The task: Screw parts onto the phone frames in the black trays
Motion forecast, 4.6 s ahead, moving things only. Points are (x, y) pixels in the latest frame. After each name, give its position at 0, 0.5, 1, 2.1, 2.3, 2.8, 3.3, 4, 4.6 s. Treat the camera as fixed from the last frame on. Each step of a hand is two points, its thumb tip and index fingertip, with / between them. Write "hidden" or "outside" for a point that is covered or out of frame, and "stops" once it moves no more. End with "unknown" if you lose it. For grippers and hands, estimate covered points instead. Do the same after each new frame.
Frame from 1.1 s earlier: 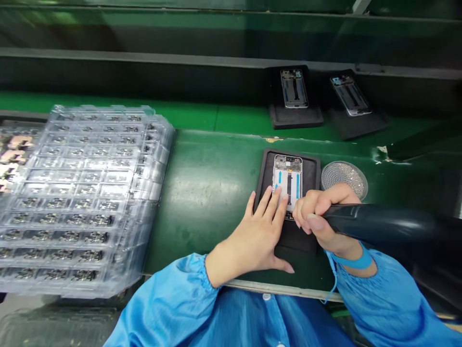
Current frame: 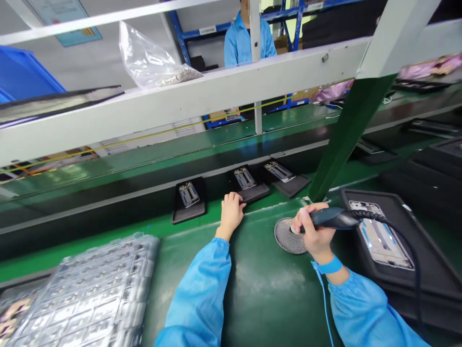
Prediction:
dark corded electric screwdriver: (331, 219) (336, 209) (329, 206) (290, 223) (281, 227) (284, 224) (284, 225) (283, 229) (272, 229)
black tray with phone frame: (248, 184) (252, 269) (259, 284) (273, 317) stops
left hand: (256, 211)/(250, 197) (230, 328)/(239, 329) (245, 255)/(242, 235) (259, 266)/(260, 255) (261, 267)/(262, 256) (267, 266)/(269, 253) (272, 266)/(272, 267) (267, 263)/(265, 247) (266, 264)/(266, 249)
right hand: (299, 209)/(309, 213) (302, 204)/(314, 207) (298, 203)/(310, 206) (261, 230)/(273, 228) (252, 236)/(265, 232) (258, 230)/(271, 230) (257, 232)/(272, 233) (254, 237)/(271, 233) (244, 240)/(260, 235)

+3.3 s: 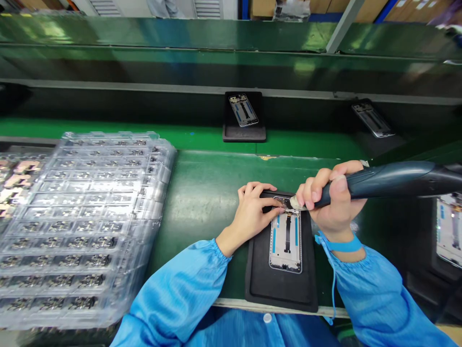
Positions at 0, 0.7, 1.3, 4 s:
dark corded electric screwdriver: (383, 181) (379, 186) (351, 180) (457, 221)
left hand: (283, 209)/(283, 209) (280, 205)/(282, 191) (278, 206)/(282, 193) (276, 257)/(273, 256)
right hand: (334, 177)/(333, 183) (324, 181)/(330, 184) (298, 180)/(312, 181) (394, 186)/(389, 193)

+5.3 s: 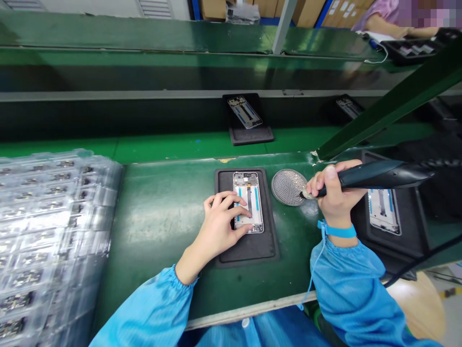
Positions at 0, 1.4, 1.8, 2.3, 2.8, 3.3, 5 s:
dark corded electric screwdriver: (368, 175) (333, 229) (335, 231) (338, 235) (335, 234) (325, 227) (335, 223)
left hand: (249, 225)/(249, 219) (259, 234)/(260, 225) (259, 236)/(255, 236) (260, 235)/(257, 236) (263, 235)/(262, 211) (256, 226)/(261, 206) (241, 250)/(240, 215)
right hand: (325, 168)/(334, 174) (282, 231)/(286, 224) (295, 236)/(294, 227) (299, 238)/(298, 230) (295, 237)/(298, 228) (283, 230)/(292, 223) (287, 210)/(293, 206)

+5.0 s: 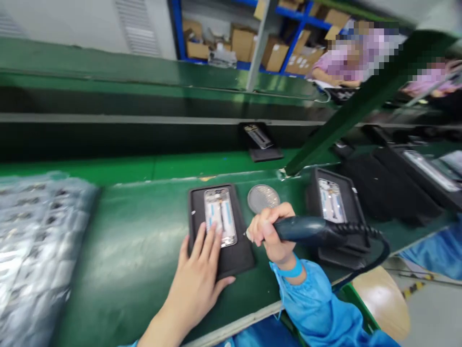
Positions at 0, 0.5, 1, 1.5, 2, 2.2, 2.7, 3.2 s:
dark corded electric screwdriver: (297, 229) (397, 300) outside (453, 310) (317, 191) (317, 193) (320, 195) (335, 201)
black tray with phone frame: (220, 229) (195, 147) (200, 141) stops
black tray with phone frame: (338, 204) (338, 204) (339, 207) (248, 240) (223, 259) (223, 261) (223, 261) (239, 259)
left hand: (226, 272)/(223, 234) (195, 161)/(194, 152) (326, 213)/(318, 196) (221, 240)/(219, 214) (196, 240)/(193, 221) (204, 224)/(208, 205) (205, 224)/(209, 205) (211, 226)/(219, 208)
right hand: (259, 222)/(267, 219) (345, 267)/(343, 274) (424, 306)/(415, 315) (418, 269)/(410, 278) (288, 183)/(296, 188) (288, 187)/(297, 191) (289, 189)/(297, 193) (296, 194)/(301, 197)

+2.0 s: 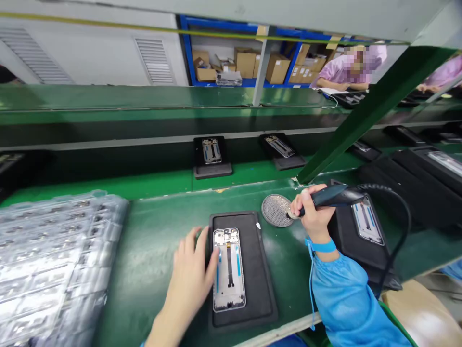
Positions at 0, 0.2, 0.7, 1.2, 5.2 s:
dark corded electric screwdriver: (330, 197) (331, 198) (333, 200) (348, 205) hidden
black tray with phone frame: (240, 268) (241, 270) (241, 270) (256, 267) (249, 232)
left hand: (213, 248)/(210, 229) (220, 232)/(223, 214) (221, 232)/(224, 214) (227, 235)/(233, 216) (250, 297)/(249, 299)
right hand: (300, 190)/(309, 194) (300, 194)/(310, 197) (301, 195)/(310, 199) (308, 200)/(314, 203) unknown

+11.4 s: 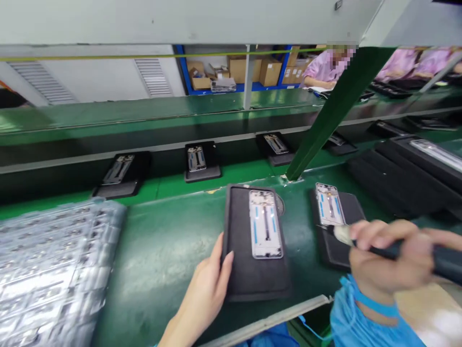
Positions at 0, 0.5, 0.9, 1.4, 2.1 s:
dark corded electric screwdriver: (370, 245) (311, 193) (310, 194) (310, 195) (267, 198)
black tray with phone frame: (256, 241) (224, 269) stops
left hand: (230, 253)/(231, 230) (201, 272)/(200, 254) (221, 226)/(225, 215) (223, 231)/(227, 220) (235, 238)/(236, 224)

